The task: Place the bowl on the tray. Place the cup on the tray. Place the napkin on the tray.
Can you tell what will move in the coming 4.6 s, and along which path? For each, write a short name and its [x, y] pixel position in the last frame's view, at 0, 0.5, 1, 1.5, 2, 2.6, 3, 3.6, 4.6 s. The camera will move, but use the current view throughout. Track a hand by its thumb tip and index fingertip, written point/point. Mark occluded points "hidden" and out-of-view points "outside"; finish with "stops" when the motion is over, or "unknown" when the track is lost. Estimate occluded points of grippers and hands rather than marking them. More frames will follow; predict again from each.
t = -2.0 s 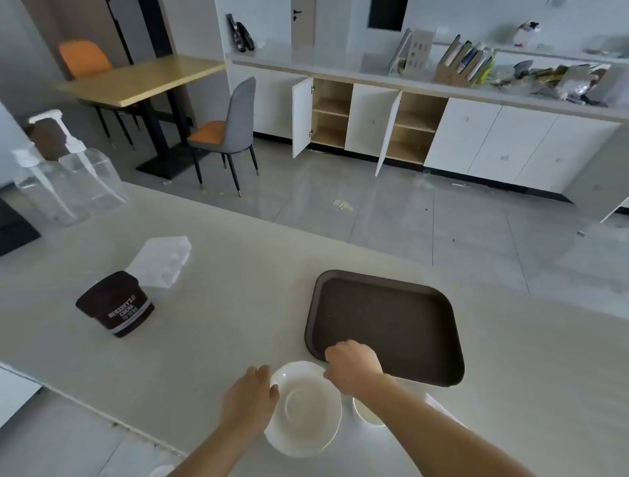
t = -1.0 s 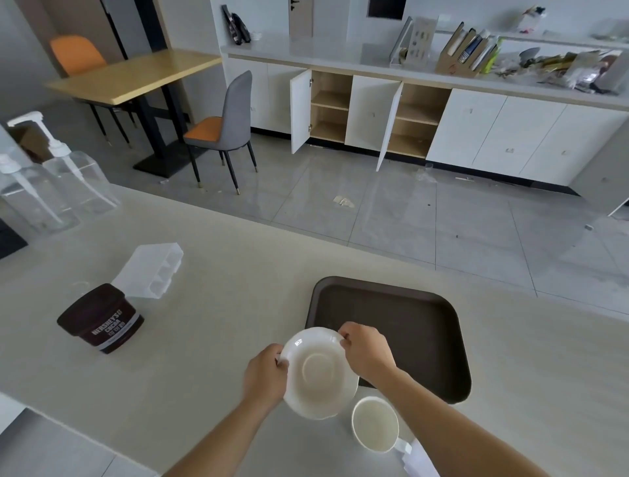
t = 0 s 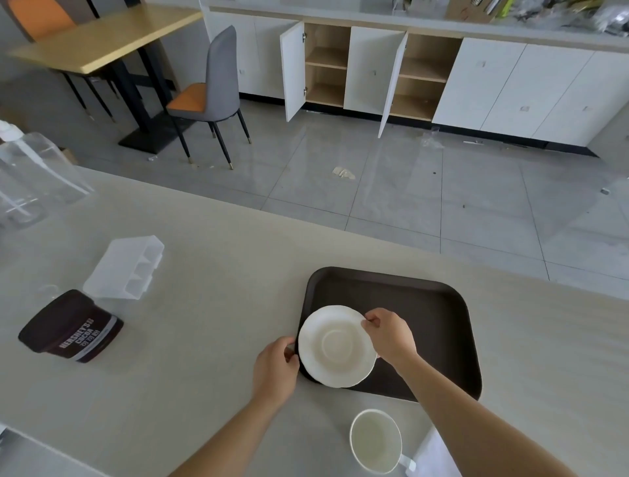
white cup with handle: [375, 442] [375, 442] [375, 442] [378, 431] [408, 345] [404, 342] stops
folded white napkin: [435, 459] [435, 459] [435, 459] [435, 459] [435, 459] [435, 459] [435, 459] [435, 459] [502, 440]
left hand: [292, 356]/[298, 339] [276, 368]/[274, 357] [280, 373]/[275, 355] stops
right hand: [365, 320]/[363, 320] [393, 352]/[389, 350] [426, 460]/[402, 442] [406, 451]/[404, 445] [425, 368]/[421, 376] [421, 363]/[419, 366] [419, 372]/[430, 358] [464, 446]/[472, 424] [505, 427]/[523, 434]

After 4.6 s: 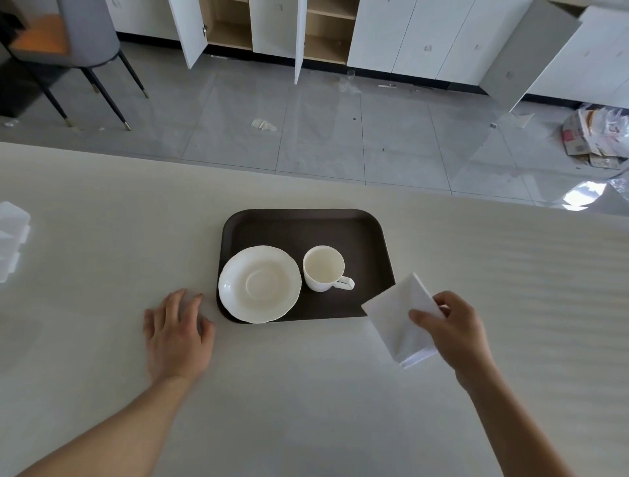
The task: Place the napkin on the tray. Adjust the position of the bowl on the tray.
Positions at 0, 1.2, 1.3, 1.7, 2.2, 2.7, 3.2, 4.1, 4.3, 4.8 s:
white shallow bowl: [259, 284] [259, 284] [259, 284] [259, 284] [259, 284] [259, 284] [259, 284] [259, 275] [259, 268] [258, 254]
folded white napkin: [404, 321] [367, 270] [368, 272] [369, 273] [367, 273] [349, 280] stops
right hand: [412, 315]/[425, 317] [398, 277]/[397, 270] [397, 281]/[396, 273] [392, 284]/[395, 274] [385, 267]/[388, 259] [314, 225]/[312, 218] [276, 245]/[276, 238] [272, 237]/[272, 243] [273, 231]/[274, 236] [281, 224]/[280, 228]

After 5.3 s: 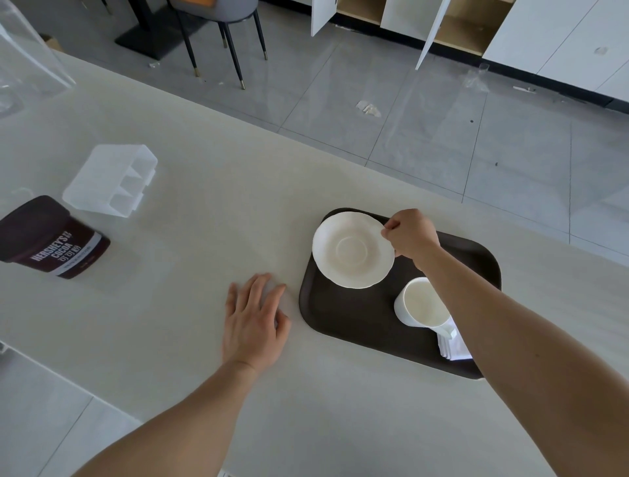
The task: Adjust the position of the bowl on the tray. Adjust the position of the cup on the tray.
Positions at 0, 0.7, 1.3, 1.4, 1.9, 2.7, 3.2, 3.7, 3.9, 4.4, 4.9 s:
white cup with handle: [422, 303] [422, 303] [422, 303] [422, 303] [422, 303] [422, 303] [422, 301] [429, 277] [431, 268] [426, 256] [425, 252]
right hand: [393, 232]/[388, 236] [396, 236]/[390, 235] [397, 239]/[391, 238] [396, 239]/[391, 239] [395, 239]/[391, 238] [463, 328]/[462, 321] [448, 327]/[446, 330] [445, 302]/[442, 317] [441, 290]/[439, 301] [422, 275]/[423, 288] [421, 271]/[420, 282]

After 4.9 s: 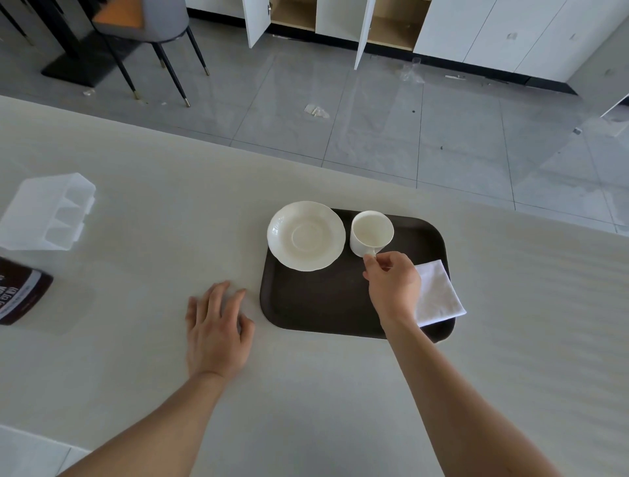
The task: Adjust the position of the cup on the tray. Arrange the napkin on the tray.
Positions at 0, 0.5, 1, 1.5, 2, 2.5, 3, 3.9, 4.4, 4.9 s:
folded white napkin: [431, 293] [431, 293] [431, 293] [431, 293] [426, 298] [420, 291] [434, 298] [438, 287] [442, 274] [442, 259]
left hand: [238, 319]/[238, 296] [238, 319]/[238, 296] [238, 320]/[238, 296] [238, 320]/[237, 297] [238, 320]/[238, 297] [239, 319]/[237, 298] [299, 318]/[298, 315] [394, 307]/[389, 294] [394, 314]/[392, 297] [375, 294]/[383, 292]
right hand: [370, 252]/[371, 263] [369, 253]/[371, 264] [368, 253]/[370, 263] [422, 290]/[422, 285] [455, 307]/[456, 310] [446, 309]/[441, 312] [434, 321]/[437, 303] [438, 317]/[439, 313] [446, 309]/[447, 309] [439, 295]/[439, 292]

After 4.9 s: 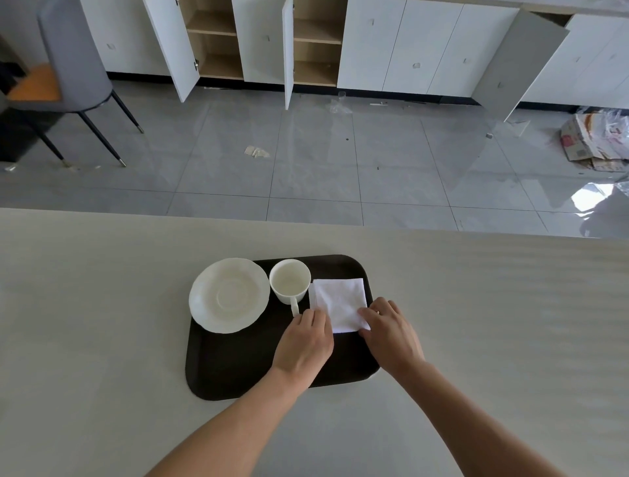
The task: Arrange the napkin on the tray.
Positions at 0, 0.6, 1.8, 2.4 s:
folded white napkin: [339, 305] [339, 290] [338, 285] [338, 283]
left hand: [305, 340]/[313, 337] [307, 324]/[309, 333] [322, 328]/[315, 304] [349, 308]/[335, 270]
right hand: [367, 327]/[366, 324] [363, 313]/[364, 310] [364, 312]/[361, 309] [350, 293]/[351, 266]

